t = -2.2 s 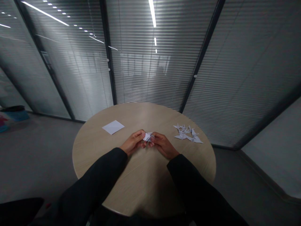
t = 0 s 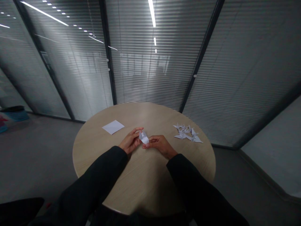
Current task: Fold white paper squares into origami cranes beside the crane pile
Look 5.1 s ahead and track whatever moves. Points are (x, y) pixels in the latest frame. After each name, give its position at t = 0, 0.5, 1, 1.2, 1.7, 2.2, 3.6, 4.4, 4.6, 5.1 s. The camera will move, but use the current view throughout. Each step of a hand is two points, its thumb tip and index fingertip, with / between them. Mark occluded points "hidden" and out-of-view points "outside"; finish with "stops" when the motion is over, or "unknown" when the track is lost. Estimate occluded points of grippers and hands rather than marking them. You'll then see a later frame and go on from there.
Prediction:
white origami paper crane: (144, 137) (145, 135) (146, 135) (145, 138) (144, 142) (143, 141) (144, 143) (144, 146) (144, 144) (147, 144)
left hand: (142, 134)/(142, 129) (140, 131)/(140, 127) (141, 135)/(142, 126) (142, 132)/(145, 128) (149, 141)/(145, 138) (147, 136)/(144, 135) (148, 136)/(146, 137) (146, 136)/(144, 140) (143, 130)/(144, 140) (147, 139)/(148, 139)
right hand: (145, 146)/(144, 143) (148, 143)/(146, 140) (152, 135)/(150, 134) (152, 137)/(149, 137) (150, 136)/(148, 136) (147, 139)/(146, 138) (147, 139)/(149, 140) (146, 142)/(147, 144) (146, 142)/(146, 143) (147, 140)/(145, 142)

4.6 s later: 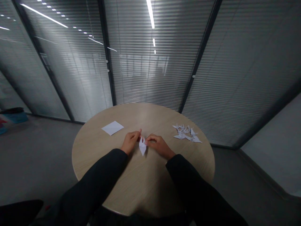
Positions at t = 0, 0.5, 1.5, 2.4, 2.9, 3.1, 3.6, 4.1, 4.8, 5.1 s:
left hand: (142, 130)/(143, 141) (146, 140)/(147, 140) (148, 138)/(145, 138) (143, 132)/(146, 138) (146, 139)/(148, 134) (145, 138)/(146, 134) (147, 138)/(145, 137) (146, 138)/(145, 137) (147, 139)/(145, 139) (147, 140)/(145, 140)
right hand: (145, 142)/(146, 143) (146, 141)/(144, 142) (146, 139)/(144, 141) (146, 140)/(145, 142) (148, 138)/(147, 139) (149, 136)/(149, 134) (148, 139)/(148, 134) (148, 139)/(148, 135) (149, 138)/(149, 137) (150, 138)/(148, 139)

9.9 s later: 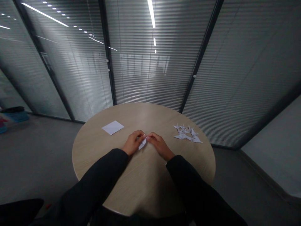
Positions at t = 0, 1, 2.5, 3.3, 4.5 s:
white origami paper crane: (143, 143) (145, 133) (148, 134) (147, 132) (144, 136)
left hand: (146, 136)/(145, 139) (145, 134)/(142, 133) (142, 133)/(142, 129) (140, 131)/(139, 126) (142, 132)/(143, 131)
right hand: (147, 137)/(147, 140) (150, 134)/(150, 134) (154, 132)/(151, 134) (156, 132)/(153, 132) (152, 132)/(148, 133)

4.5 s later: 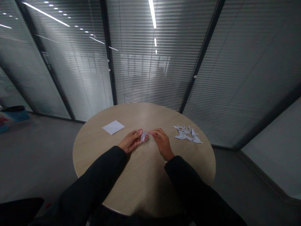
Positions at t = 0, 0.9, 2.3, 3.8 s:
left hand: (142, 132)/(143, 131) (145, 135)/(145, 133) (147, 141)/(147, 128) (147, 139)/(146, 131)

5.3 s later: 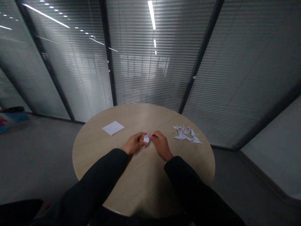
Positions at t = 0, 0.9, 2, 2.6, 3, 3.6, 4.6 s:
white origami paper crane: (147, 139) (148, 138) (188, 143) (188, 142) (188, 141) (187, 141) (192, 144)
left hand: (148, 145)/(148, 136) (147, 146)/(147, 137) (141, 142)/(144, 136) (141, 141)/(144, 137) (141, 142)/(144, 137) (141, 142)/(144, 138) (140, 141)/(139, 132)
right hand: (149, 135)/(149, 137) (151, 135)/(150, 136) (191, 140)/(191, 142) (190, 141)/(189, 141) (188, 141)/(187, 139) (185, 134)/(184, 127) (151, 141)/(152, 133)

